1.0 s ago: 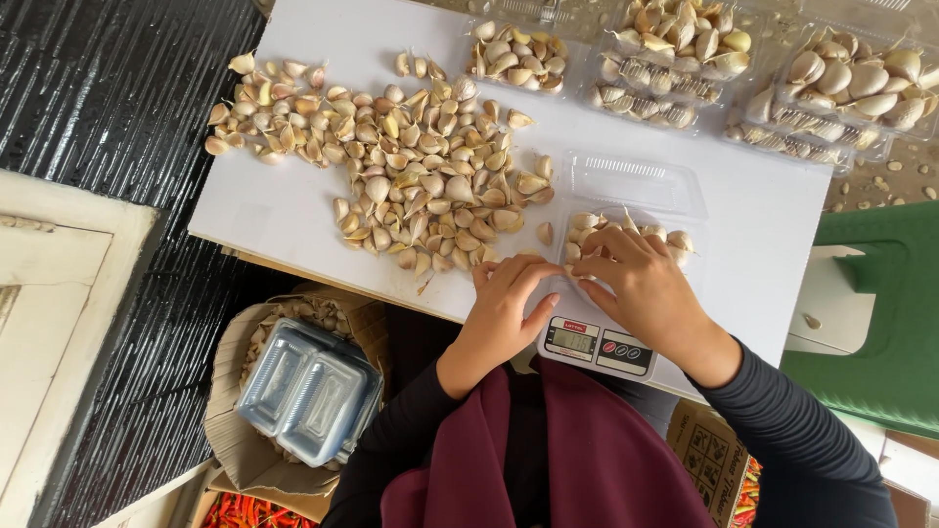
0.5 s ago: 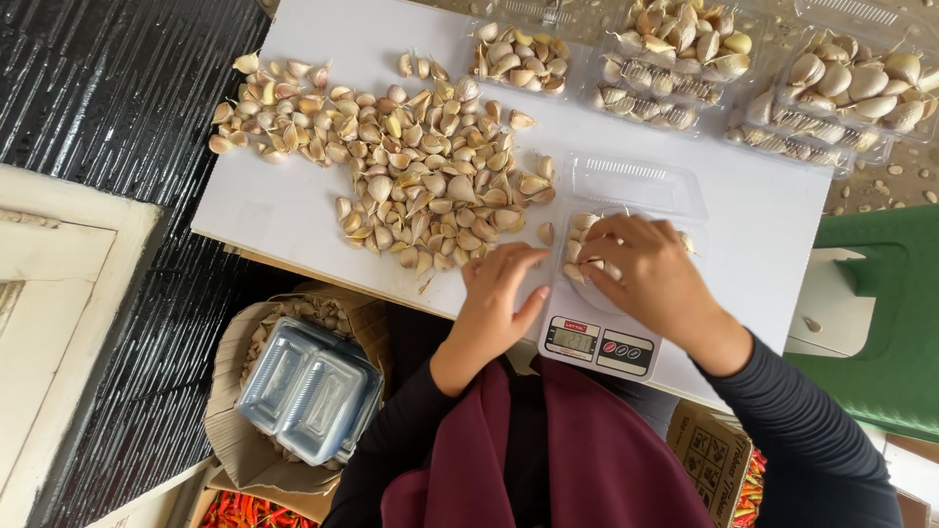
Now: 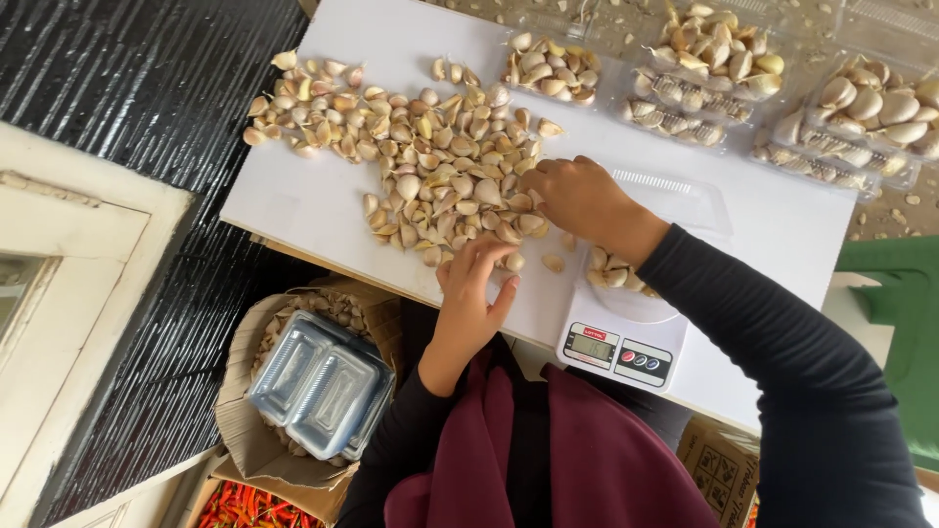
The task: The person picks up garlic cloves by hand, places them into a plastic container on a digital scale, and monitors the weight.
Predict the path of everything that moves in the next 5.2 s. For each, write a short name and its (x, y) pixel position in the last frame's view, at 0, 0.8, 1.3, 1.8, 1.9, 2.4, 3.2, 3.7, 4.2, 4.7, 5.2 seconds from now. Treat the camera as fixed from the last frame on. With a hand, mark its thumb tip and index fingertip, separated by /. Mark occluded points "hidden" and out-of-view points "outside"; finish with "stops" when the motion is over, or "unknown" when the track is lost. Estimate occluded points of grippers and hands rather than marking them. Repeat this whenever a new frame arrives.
small garlic clove: hidden (584, 184) (661, 285) (644, 292) (643, 295) (643, 293) (638, 290) (641, 281) hidden hidden hidden
left hand: (517, 282)/(517, 249) (518, 286)/(520, 258) (584, 296)/(596, 278) (619, 308)/(626, 282) (630, 314)/(634, 289) (634, 298)/(631, 292) (627, 293)/(636, 283) (627, 285)/(626, 285) (614, 279)/(624, 271) (615, 286)/(619, 273) (615, 287)/(622, 274)
right hand: (546, 207)/(534, 187) (599, 183)/(600, 168) (666, 282)/(657, 272) (647, 300)/(655, 284) (647, 302)/(652, 288) (644, 310)/(651, 289) (655, 292)/(666, 291) (653, 288)/(660, 287) (664, 285)/(655, 281) (645, 293)/(641, 292) (647, 291)/(637, 296)

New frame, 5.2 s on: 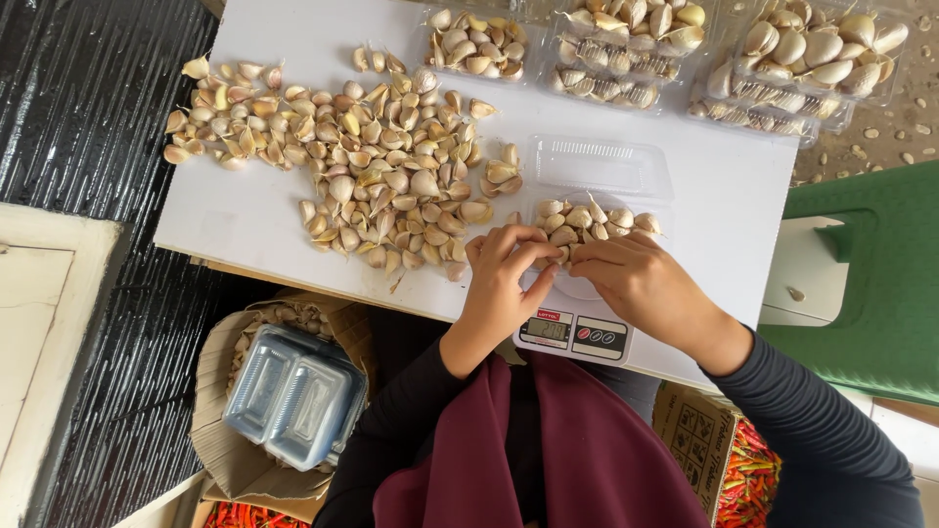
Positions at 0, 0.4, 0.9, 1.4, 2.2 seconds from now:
clear plastic clamshell container of garlic: (597, 229) (597, 229) (595, 231) (594, 237) (578, 225)
left hand: (555, 267)/(558, 254) (531, 228)/(515, 189) (517, 212)/(521, 163) (540, 246)/(546, 236) (512, 250)/(495, 209)
right hand: (587, 268)/(578, 273) (673, 198)/(691, 162) (730, 195)/(681, 172) (652, 251)/(663, 231) (620, 232)/(624, 192)

